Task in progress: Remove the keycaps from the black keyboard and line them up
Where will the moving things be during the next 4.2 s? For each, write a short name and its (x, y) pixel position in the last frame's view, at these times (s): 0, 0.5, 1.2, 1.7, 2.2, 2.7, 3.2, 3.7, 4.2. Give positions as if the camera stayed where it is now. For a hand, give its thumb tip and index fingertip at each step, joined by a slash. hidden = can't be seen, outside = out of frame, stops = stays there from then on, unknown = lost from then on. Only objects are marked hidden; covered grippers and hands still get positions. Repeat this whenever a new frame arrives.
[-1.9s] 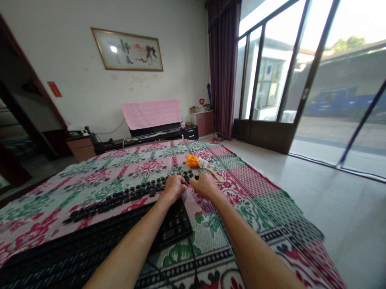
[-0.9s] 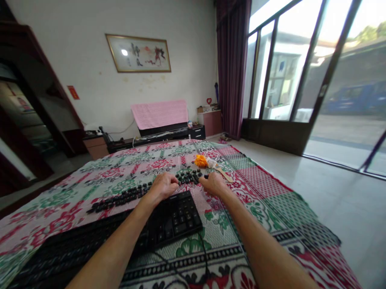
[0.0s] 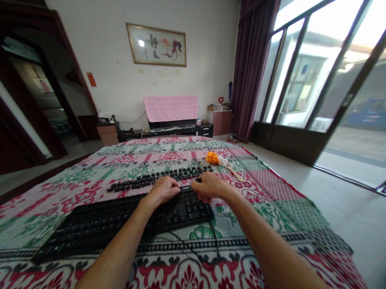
black wire keycap puller: (198, 181) (192, 187) (203, 182) (195, 185) (193, 186) (196, 183) (194, 186) (194, 185) (193, 179)
right hand: (194, 186)/(198, 196) (190, 189)/(194, 198) (199, 183)/(200, 189) (192, 190)/(196, 201) (191, 188)/(195, 194) (193, 186)/(196, 193) (191, 189)/(196, 195) (191, 189)/(195, 196) (189, 180)/(194, 187)

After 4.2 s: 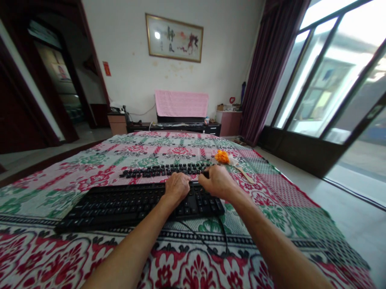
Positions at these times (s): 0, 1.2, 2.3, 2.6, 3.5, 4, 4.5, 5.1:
black wire keycap puller: (206, 174) (217, 166) (222, 172) (223, 172) (222, 172) (223, 172) (223, 170) (208, 175)
black keycap: hidden (201, 181) (211, 173) (213, 174) (211, 176) (212, 175) (212, 175) hidden
left hand: (187, 180)/(190, 181) (198, 184)/(199, 184) (207, 178)/(210, 178) (210, 178)/(212, 177) (210, 178)/(209, 176) (211, 177)/(212, 175) (194, 177)/(196, 175) (185, 184)/(189, 181)
right hand: (203, 175)/(206, 182) (212, 168)/(212, 177) (218, 172)/(218, 177) (219, 172)/(219, 176) (219, 171)/(219, 177) (220, 172)/(219, 176) (219, 169)/(219, 175) (201, 177)/(205, 187)

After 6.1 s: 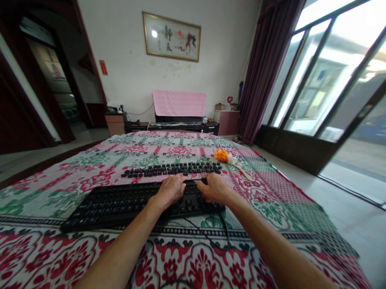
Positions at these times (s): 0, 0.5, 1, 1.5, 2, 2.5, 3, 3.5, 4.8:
black wire keycap puller: (204, 181) (204, 182) (207, 180) (208, 178) (196, 184) (207, 172) (207, 171) (216, 163) (222, 171)
black keycap: hidden hidden hidden hidden hidden hidden (197, 185) (190, 182) (204, 174)
left hand: (185, 185)/(187, 183) (183, 185)/(187, 184) (184, 186)/(187, 183) (183, 186)/(188, 182) (184, 187)/(187, 185) (192, 189)/(193, 181) (192, 188)/(199, 190) (188, 183)/(190, 184) (203, 176)/(205, 176)
right hand: (199, 182)/(203, 192) (199, 183)/(201, 192) (199, 184)/(200, 192) (202, 182)/(203, 190) (195, 182)/(198, 187) (201, 174)/(203, 183) (200, 175)/(200, 182) (208, 167)/(207, 173) (218, 171)/(218, 177)

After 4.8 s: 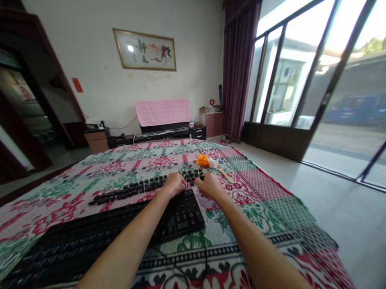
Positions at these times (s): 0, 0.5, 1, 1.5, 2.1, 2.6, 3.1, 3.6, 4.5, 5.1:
black wire keycap puller: (201, 178) (201, 179) (201, 179) (200, 179) (197, 174) (155, 185) (143, 197) (140, 197) (135, 207) (138, 208)
left hand: (184, 187)/(186, 186) (184, 187)/(186, 185) (185, 189)/(185, 186) (186, 187)/(187, 182) (188, 185)/(190, 182) (155, 200)/(160, 198) (148, 209)/(153, 207) (144, 203)/(148, 203) (138, 218)/(144, 215) (143, 216)/(142, 221)
right hand: (198, 180)/(199, 186) (197, 180)/(199, 186) (198, 181)/(199, 186) (197, 181)/(198, 186) (192, 175)/(194, 180) (153, 188)/(155, 193) (142, 196)/(148, 197) (161, 194)/(156, 193) (163, 200)/(158, 200) (163, 201)/(160, 202)

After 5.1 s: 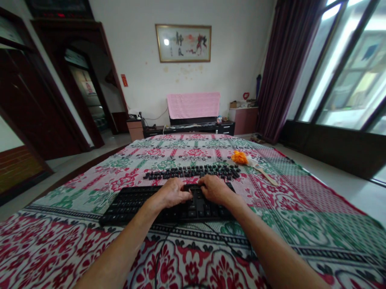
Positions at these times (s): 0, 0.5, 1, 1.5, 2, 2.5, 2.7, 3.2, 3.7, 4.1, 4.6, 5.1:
black wire keycap puller: (185, 189) (181, 187) (180, 187) (178, 185) (170, 180) (171, 181) (173, 181) (179, 180) (182, 182) (185, 181) (190, 184) (188, 183)
black keycap: hidden hidden hidden hidden hidden (182, 191) (184, 191) (192, 187) (194, 186) (196, 188) stops
left hand: (190, 196)/(188, 200) (187, 192)/(186, 197) (186, 191)/(183, 197) (183, 192)/(183, 190) (180, 186)/(179, 185) (181, 186)/(180, 185) (183, 185)/(182, 185) (191, 181)/(189, 182) (192, 183)/(191, 183) (195, 184)/(193, 185) (196, 185)/(197, 187) (196, 184)/(197, 185)
right hand: (204, 188)/(200, 189) (205, 188)/(200, 188) (206, 188)/(199, 188) (206, 190)/(200, 187) (200, 192)/(194, 187) (185, 197)/(184, 199) (188, 196)/(187, 198) (195, 192)/(191, 189) (196, 191)/(193, 192) (198, 192)/(195, 194) stops

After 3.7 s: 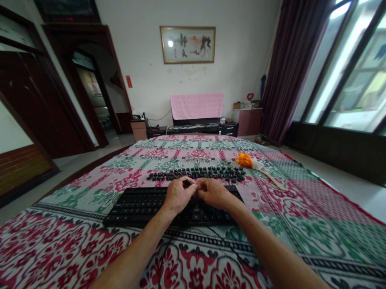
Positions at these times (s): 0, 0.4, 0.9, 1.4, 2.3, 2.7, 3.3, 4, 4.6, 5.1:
black wire keycap puller: (186, 184) (190, 183) (195, 186) (193, 185) (190, 179) (186, 176) (184, 175) (176, 177) (178, 186) (182, 189)
black keycap: (198, 189) (200, 190) (204, 191) (202, 190) (219, 174) (220, 176) (221, 180) hidden hidden hidden
left hand: (196, 185)/(195, 185) (199, 186)/(198, 187) (201, 187)/(201, 190) (201, 187)/(202, 187) (199, 181)/(199, 182) (197, 178)/(196, 179) (194, 177)/(193, 178) (186, 185)/(185, 185) (186, 195)/(184, 195) (184, 196)/(186, 195)
right hand: (200, 193)/(197, 194) (202, 194)/(199, 196) (205, 196)/(202, 198) (203, 194)/(201, 195) (221, 174)/(220, 171) (223, 178)/(221, 174) (225, 181)/(221, 178) (205, 181)/(202, 181) (196, 187)/(195, 192) (196, 188)/(194, 190)

